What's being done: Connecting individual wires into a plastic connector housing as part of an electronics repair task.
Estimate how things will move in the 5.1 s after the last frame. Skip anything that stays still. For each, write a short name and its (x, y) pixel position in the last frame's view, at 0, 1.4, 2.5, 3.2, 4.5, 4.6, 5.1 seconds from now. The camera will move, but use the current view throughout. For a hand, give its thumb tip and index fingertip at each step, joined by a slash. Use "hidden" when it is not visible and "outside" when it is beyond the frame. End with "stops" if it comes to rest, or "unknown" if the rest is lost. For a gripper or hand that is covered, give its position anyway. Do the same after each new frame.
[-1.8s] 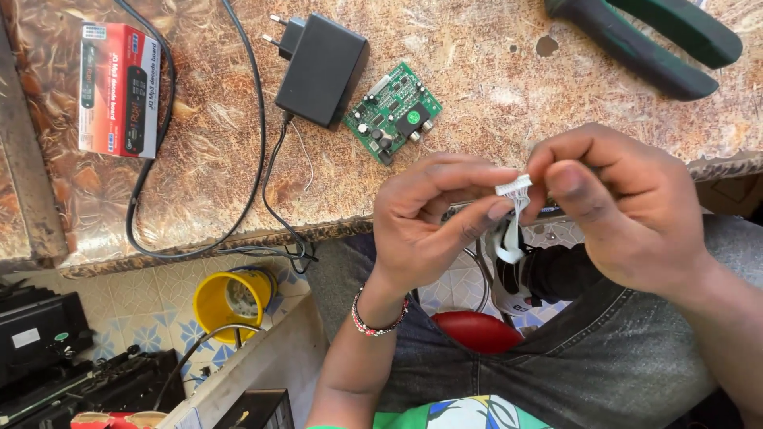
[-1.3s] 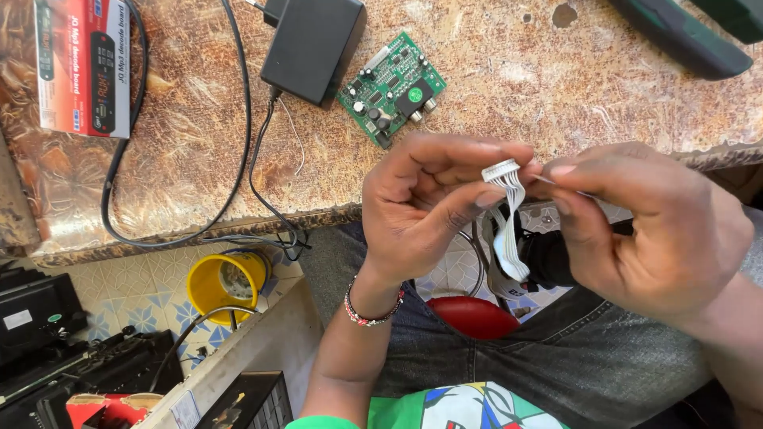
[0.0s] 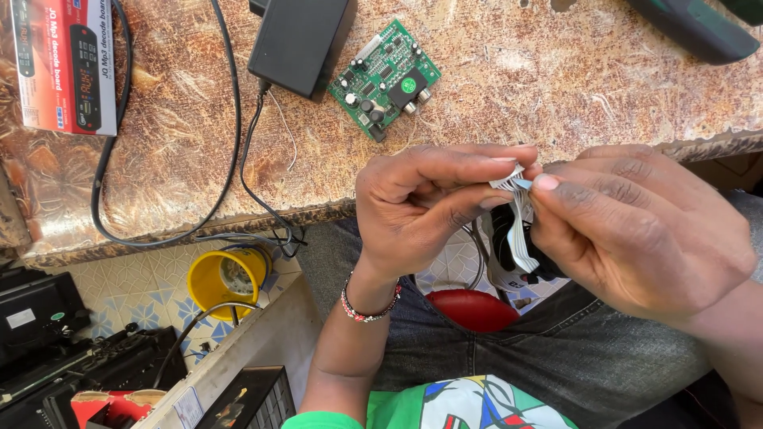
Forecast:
ribbon cable with white connector: (509, 179) (502, 149) (522, 140) (522, 134) (521, 151) stops
small metal scalpel blade: (525, 185) (534, 149) (533, 153) (534, 152) (534, 148) (542, 146) (580, 135)
left hand: (502, 195)/(506, 169) (488, 162)/(484, 119) (495, 158)/(501, 137) (497, 153)/(507, 135) (502, 163)/(517, 137) (501, 161)/(511, 126) (502, 160)/(504, 127)
right hand: (539, 197)/(551, 178) (548, 173)/(556, 138) (548, 171)/(554, 146) (550, 165)/(554, 145) (540, 150)/(548, 129) (545, 152)/(557, 132) (546, 144)/(559, 124)

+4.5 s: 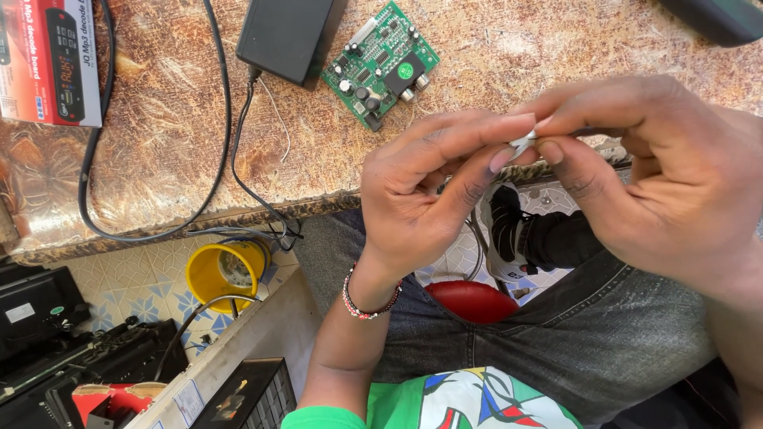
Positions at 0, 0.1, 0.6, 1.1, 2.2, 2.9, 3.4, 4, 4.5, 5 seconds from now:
ribbon cable with white connector: (523, 141) (525, 139) (520, 140) (514, 136) (530, 134) (520, 149) (532, 133) (514, 160) (523, 155) (522, 162)
small metal scalpel blade: (536, 137) (545, 135) (584, 124) (525, 141) (531, 143) (578, 128) (615, 116) (579, 137) (593, 136) (589, 139)
left hand: (503, 153)/(519, 126) (501, 151)/(512, 114) (503, 150)/(505, 115) (495, 149)/(501, 121) (499, 144)/(513, 128) (506, 163)/(496, 135) (508, 160)/(508, 150) (507, 169)/(496, 169) (511, 173)/(498, 164) (509, 173)/(501, 172)
right hand: (543, 140)/(552, 117) (548, 142)/(561, 120) (549, 133)/(562, 112) (532, 157)/(555, 127) (536, 156)/(552, 131) (590, 118)/(551, 111) (548, 139)/(558, 133) (527, 171)/(535, 161) (541, 158)/(541, 156) (547, 165)/(538, 163)

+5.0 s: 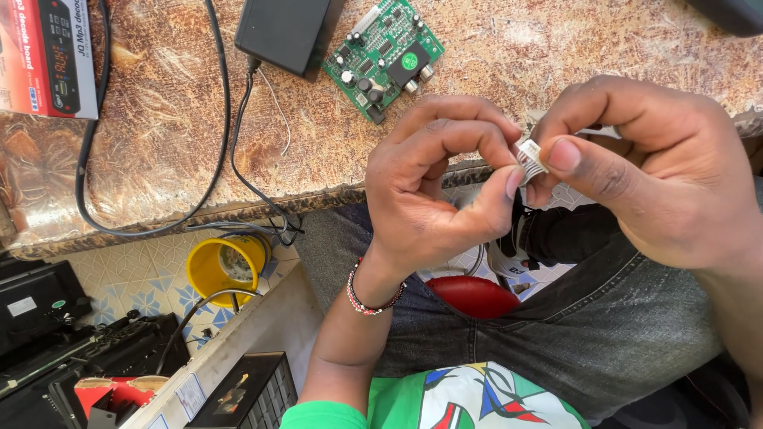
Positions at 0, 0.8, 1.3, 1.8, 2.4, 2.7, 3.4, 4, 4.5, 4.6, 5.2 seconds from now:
ribbon cable with white connector: (529, 155) (527, 153) (522, 150) (527, 140) (532, 150) (531, 159) (526, 132) (532, 129) (537, 131) (532, 132) (527, 145)
small metal scalpel blade: (598, 131) (598, 132) (588, 126) (600, 128) (603, 134) (599, 134) (566, 136) (545, 139) (547, 136) (544, 133) (539, 155)
left hand: (517, 166)/(508, 165) (514, 167)/(505, 165) (513, 160)/(502, 162) (522, 155)/(507, 146) (506, 160)/(500, 117) (516, 157)/(528, 131) (507, 148)/(500, 127) (516, 147)/(509, 129) (522, 144)/(516, 130) (518, 146)/(514, 129) (516, 157)/(515, 143)
right hand: (554, 158)/(545, 156) (551, 160)/(540, 157) (544, 157)/(541, 155) (548, 150)/(551, 148) (561, 157)/(550, 146) (555, 157)/(546, 151) (579, 150)/(581, 101) (568, 153)/(580, 122) (570, 151)/(570, 120) (570, 138)/(572, 116) (566, 154)/(562, 128)

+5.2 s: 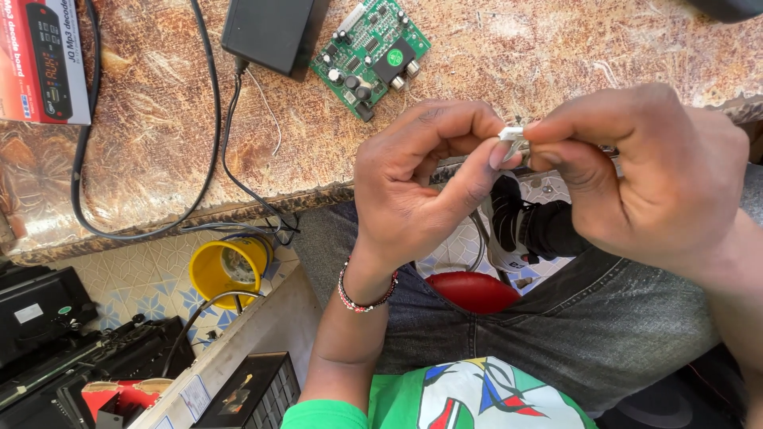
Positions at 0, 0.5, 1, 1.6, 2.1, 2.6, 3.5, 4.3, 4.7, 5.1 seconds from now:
ribbon cable with white connector: (513, 136) (519, 138) (518, 135) (516, 143) (518, 138) (532, 124) (540, 108) (517, 148) (515, 137) (503, 155)
small metal scalpel blade: (527, 147) (533, 144) (530, 142) (556, 126) (580, 112) (601, 107) (615, 106) (568, 104) (550, 103) (544, 117)
left hand: (502, 149)/(501, 134) (505, 150)/(503, 134) (503, 148)/(501, 131) (505, 153)/(506, 144) (494, 143)/(493, 125) (515, 145)/(502, 133) (510, 137)/(510, 116) (499, 163)/(494, 156) (503, 165)/(494, 149) (492, 171)/(483, 175)
right hand: (553, 145)/(549, 118) (554, 159)/(551, 124) (545, 153)/(540, 129) (553, 143)/(543, 141) (543, 136)/(530, 117) (554, 124)/(557, 114) (557, 121)/(564, 106) (537, 146)/(536, 142) (526, 149)/(533, 137) (519, 151)/(529, 147)

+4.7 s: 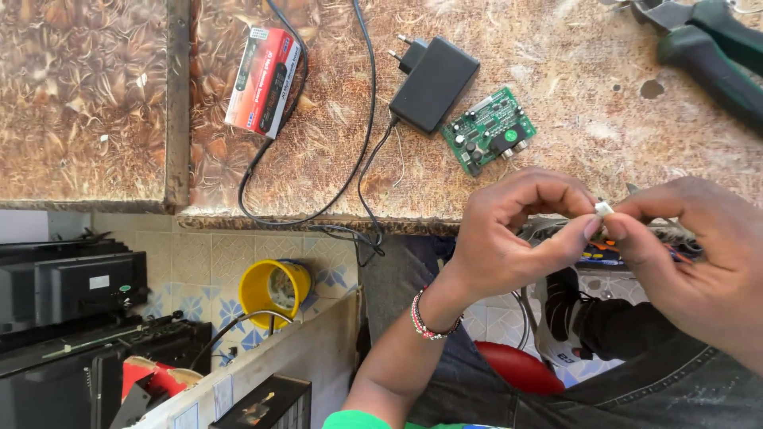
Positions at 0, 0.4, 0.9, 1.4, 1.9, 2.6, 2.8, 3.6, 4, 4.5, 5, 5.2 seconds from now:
ribbon cable with white connector: (603, 210) (592, 220) (596, 218) (610, 205) (620, 197) (596, 206) (595, 203) (599, 201) (600, 201) (602, 206) (604, 216) (611, 209)
small metal scalpel blade: (635, 192) (630, 200) (643, 194) (657, 188) (668, 184) (634, 205) (614, 212) (611, 212) (612, 206) (612, 210) (645, 184) (653, 174)
left hand: (595, 224)/(587, 213) (584, 228)/(576, 230) (587, 226)/(576, 228) (602, 221)/(588, 209) (606, 215)/(602, 198) (584, 216)/(566, 210) (587, 217)/(565, 209) (592, 213)/(570, 208) (593, 210)/(581, 214) (590, 215)/(576, 207) (593, 221)/(583, 208) (590, 217)/(583, 201)
right hand: (610, 223)/(615, 216) (605, 221)/(613, 222) (611, 220)/(618, 221) (624, 214)/(633, 209) (629, 204)/(643, 204) (647, 227)/(652, 190) (620, 224)/(637, 204) (621, 220)/(636, 204) (624, 217)/(629, 200) (623, 219)/(632, 202) (613, 225)/(609, 192) (612, 223)/(611, 186)

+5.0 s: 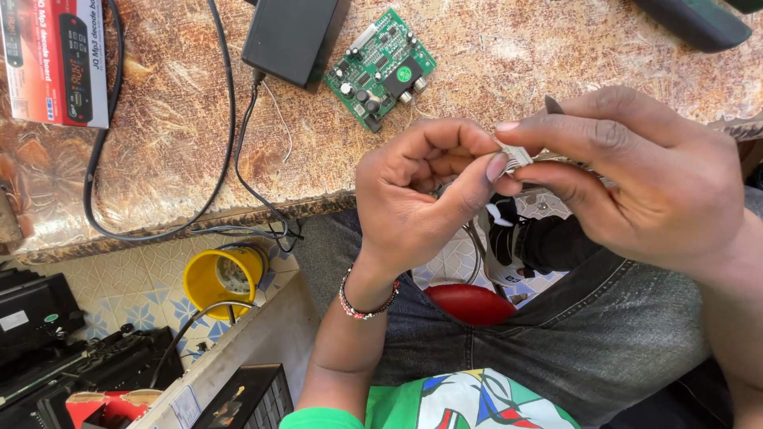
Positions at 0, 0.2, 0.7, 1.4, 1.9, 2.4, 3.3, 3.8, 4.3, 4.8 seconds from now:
ribbon cable with white connector: (516, 156) (522, 147) (517, 150) (518, 152) (522, 151) (519, 149) (522, 163) (523, 153) (529, 139) (539, 140)
small metal scalpel blade: (556, 108) (563, 94) (555, 96) (574, 128) (578, 130) (577, 132) (561, 119) (557, 112) (579, 102) (582, 102)
left hand: (503, 167)/(492, 151) (501, 162)/(491, 143) (497, 159)/(488, 141) (491, 166)/(485, 149) (488, 168)/(487, 147) (492, 164)/(488, 144) (502, 162)/(489, 148) (500, 160)/(495, 138) (513, 167)/(512, 144) (523, 169)/(523, 144)
right hand: (527, 164)/(519, 125) (525, 163)/(520, 116) (518, 168)/(514, 121) (525, 163)/(521, 121) (527, 163)/(524, 122) (522, 165)/(524, 118) (521, 181)/(526, 128) (533, 165)/(527, 119) (548, 126)/(541, 108) (553, 127)/(547, 112)

